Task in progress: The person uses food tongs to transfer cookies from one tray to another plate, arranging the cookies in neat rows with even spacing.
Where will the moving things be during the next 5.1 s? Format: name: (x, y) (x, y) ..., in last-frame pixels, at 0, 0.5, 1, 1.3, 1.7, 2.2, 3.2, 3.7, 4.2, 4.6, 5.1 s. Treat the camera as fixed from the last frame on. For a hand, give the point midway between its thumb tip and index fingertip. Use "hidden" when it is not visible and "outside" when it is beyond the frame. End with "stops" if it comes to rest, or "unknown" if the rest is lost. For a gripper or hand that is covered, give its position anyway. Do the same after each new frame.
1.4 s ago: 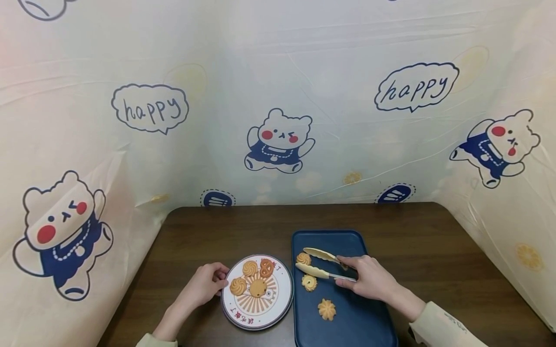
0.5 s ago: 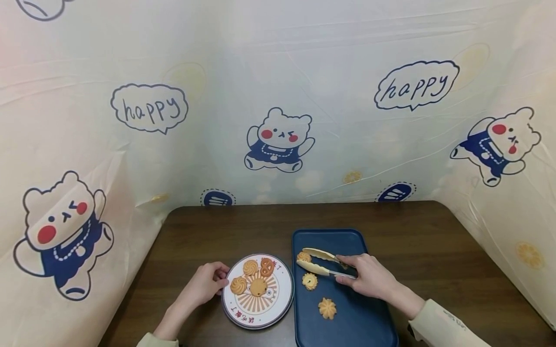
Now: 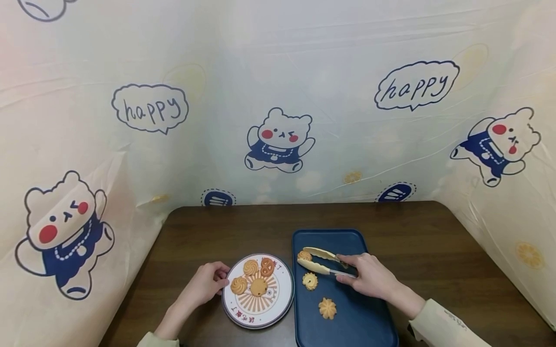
food tongs with yellow tips: (332, 264) (328, 264) (319, 270) (315, 276) (310, 280) (309, 281) (309, 281) (311, 277) (331, 275) (339, 283) (339, 284)
round golden swirl cookie: (305, 256) (299, 257) (289, 264) (284, 272) (281, 280) (279, 282) stops
right hand: (328, 267) (324, 267) (316, 273) (312, 279) (308, 284) (306, 284) (305, 284) (311, 281) (328, 279) (337, 285) (337, 287)

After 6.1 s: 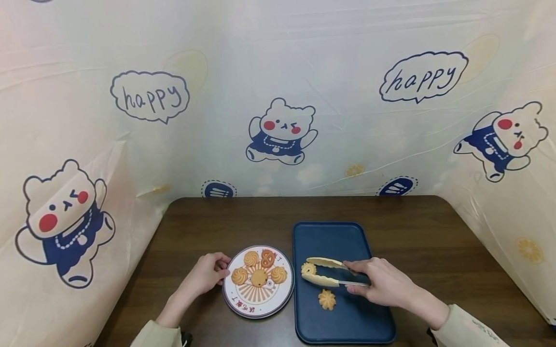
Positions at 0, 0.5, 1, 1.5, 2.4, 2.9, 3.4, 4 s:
food tongs with yellow tips: (339, 274) (320, 268) (293, 278) (280, 290) (276, 293) (276, 292) (302, 280) (353, 295)
pale yellow cookie with dark specks: (308, 270) (287, 267) (262, 279) (250, 294) (246, 298) stops
right hand: (336, 276) (317, 271) (292, 280) (277, 291) (273, 295) (275, 294) (301, 282) (351, 298)

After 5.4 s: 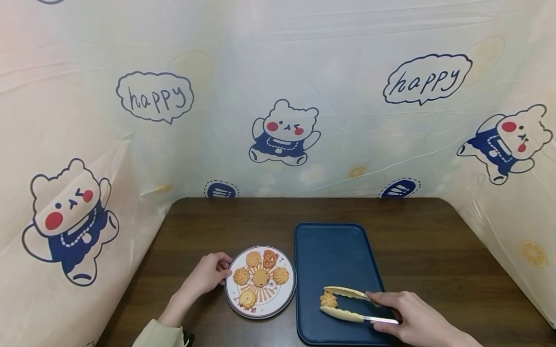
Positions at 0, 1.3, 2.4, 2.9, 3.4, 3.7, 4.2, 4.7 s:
food tongs with yellow tips: (362, 307) (335, 290) (301, 292) (299, 291) (299, 292) (299, 291) (301, 289) (326, 261)
golden flower-shaped cookie: (328, 301) (302, 289) (272, 295) stops
right hand: (361, 310) (333, 291) (297, 292) (295, 292) (295, 292) (295, 291) (298, 289) (323, 265)

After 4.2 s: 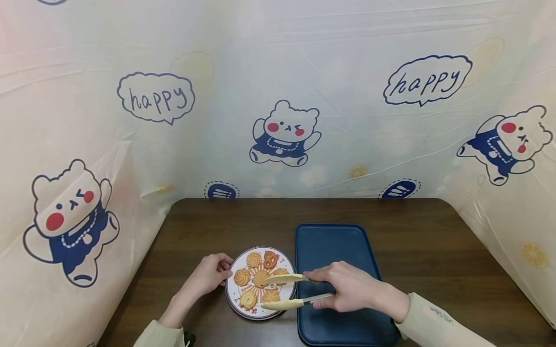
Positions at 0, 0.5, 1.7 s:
food tongs with yellow tips: (302, 290) (327, 261) (397, 260)
right hand: (299, 290) (324, 265) (392, 266)

